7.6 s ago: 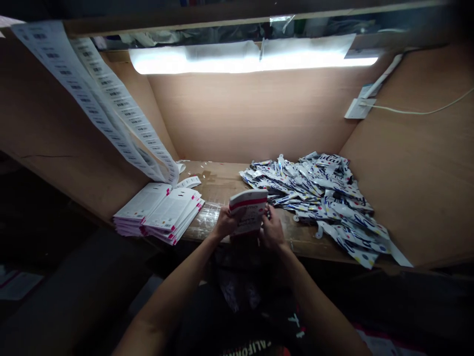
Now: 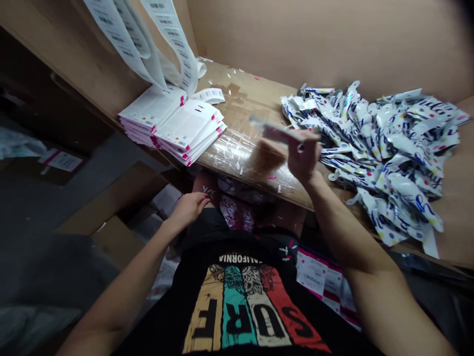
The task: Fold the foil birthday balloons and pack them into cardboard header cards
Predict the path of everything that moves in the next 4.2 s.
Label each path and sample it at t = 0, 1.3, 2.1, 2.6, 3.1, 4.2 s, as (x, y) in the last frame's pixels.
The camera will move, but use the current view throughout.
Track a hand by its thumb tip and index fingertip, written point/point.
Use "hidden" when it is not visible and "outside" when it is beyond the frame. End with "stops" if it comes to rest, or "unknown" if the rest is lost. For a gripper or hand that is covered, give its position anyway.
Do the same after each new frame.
small stack of white header cards: (280, 133) (275, 171) (277, 170) (272, 164) (267, 170) (267, 170)
white header card sleeve: hidden (274, 161) (274, 158) (264, 154) (265, 148) (258, 135)
left hand: (209, 200)/(211, 202) (195, 246)/(200, 226) (274, 140)/(259, 146) (266, 144)/(256, 126) (257, 131)/(254, 131) (234, 102)/(275, 117)
right hand: (282, 151)/(278, 148) (310, 183)/(303, 190) (307, 177)/(299, 185) (330, 180)/(314, 178) (359, 266)/(331, 273) (263, 147)/(263, 145)

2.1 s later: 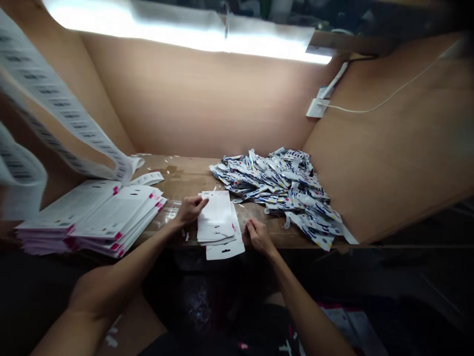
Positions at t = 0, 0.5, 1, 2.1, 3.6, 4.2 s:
small stack of white header cards: (220, 225) (217, 222) (207, 230) stops
white header card sleeve: (216, 216) (211, 215) (208, 210) (197, 201) (187, 206) (173, 201)
folded polka-dot foil balloon: hidden hidden hidden hidden (230, 211) (223, 201)
left hand: (209, 201)/(200, 210) (209, 205)/(197, 193) (196, 198)/(195, 198) (162, 186)/(200, 186) (161, 194)/(187, 189) (147, 190)/(174, 186)
right hand: (247, 222)/(246, 231) (254, 219)/(246, 221) (253, 287)/(255, 310) (196, 212)/(199, 209) (236, 211)/(232, 209) (236, 202)/(235, 197)

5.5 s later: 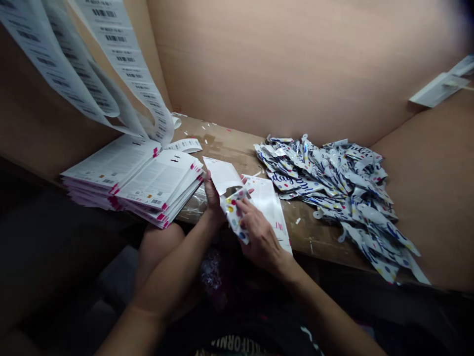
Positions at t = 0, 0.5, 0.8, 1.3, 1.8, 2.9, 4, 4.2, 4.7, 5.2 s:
white header card sleeve: (224, 181) (229, 184) (233, 178) (222, 140) stops
white header card sleeve: hidden hidden hidden (252, 201) (254, 194) (235, 186) (241, 144) (234, 143) (240, 143) (240, 143)
folded polka-dot foil balloon: (236, 213) (242, 204) (250, 202) (230, 146) (230, 146) (230, 146) hidden hidden hidden hidden
left hand: (209, 170)/(234, 168) (212, 175)/(238, 174) (219, 171)/(241, 173) (246, 200)/(237, 196) (238, 182)/(245, 182) (220, 171)/(241, 168) (247, 183)/(242, 177) (255, 203)/(241, 191) (237, 179)/(236, 182) (229, 179)/(265, 186)
right hand: (246, 229)/(238, 221) (233, 217)/(229, 206) (229, 204)/(228, 195) (261, 180)/(260, 179) (267, 215)/(265, 206) (293, 180)/(289, 182) (245, 164)/(242, 168) (232, 160)/(236, 159) (267, 216)/(265, 203) (265, 215)/(260, 214)

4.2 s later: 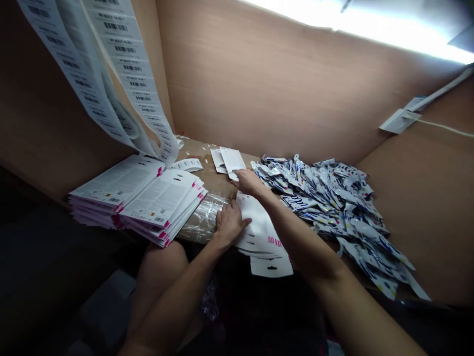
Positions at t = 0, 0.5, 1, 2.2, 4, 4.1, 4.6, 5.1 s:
white header card sleeve: hidden (252, 209) (246, 213) (240, 207) (229, 202) (233, 202) (226, 202) (231, 203)
left hand: (254, 220)/(241, 207) (237, 197)/(236, 199) (231, 197)/(263, 203) (232, 196)/(253, 196) (216, 195)/(237, 193) (219, 195)/(238, 193) (211, 193)/(233, 190) (217, 194)/(238, 191)
right hand: (232, 179)/(235, 177) (267, 231)/(264, 219) (265, 230)/(260, 230) (262, 219)/(256, 226) (228, 249)/(226, 224) (228, 245)/(229, 225) (248, 243)/(240, 221) (265, 230)/(263, 228)

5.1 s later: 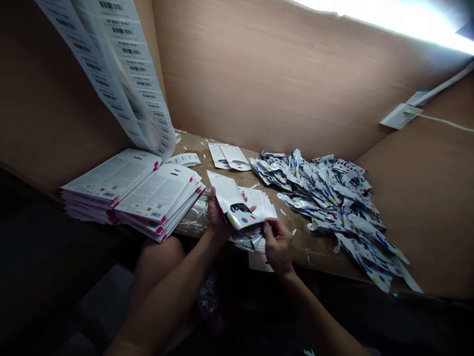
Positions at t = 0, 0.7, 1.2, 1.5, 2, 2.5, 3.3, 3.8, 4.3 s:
white header card sleeve: (228, 198) (229, 196) (232, 198) (239, 152) (240, 158) stops
white header card sleeve: hidden hidden hidden hidden (248, 214) (260, 219) (250, 214) (265, 218) (245, 245)
folded polka-dot foil balloon: (244, 221) (244, 227) (248, 222) (244, 193) (239, 159) stops
folded polka-dot foil balloon: hidden hidden hidden hidden hidden hidden hidden (402, 265) (368, 260)
left hand: (214, 189)/(236, 186) (217, 191)/(238, 191) (223, 194)/(244, 197) (247, 197)/(235, 193) (234, 202)/(232, 205) (246, 198)/(268, 206) (233, 193)/(264, 198) (255, 206)/(271, 205) (239, 231)/(252, 219)
right hand: (263, 224)/(261, 223) (257, 243)/(247, 231) (226, 271)/(232, 230) (241, 170)/(240, 172) (273, 212)/(271, 212) (272, 242)/(265, 229) (268, 230)/(263, 227) (292, 237)/(275, 245) (374, 288)/(362, 270)

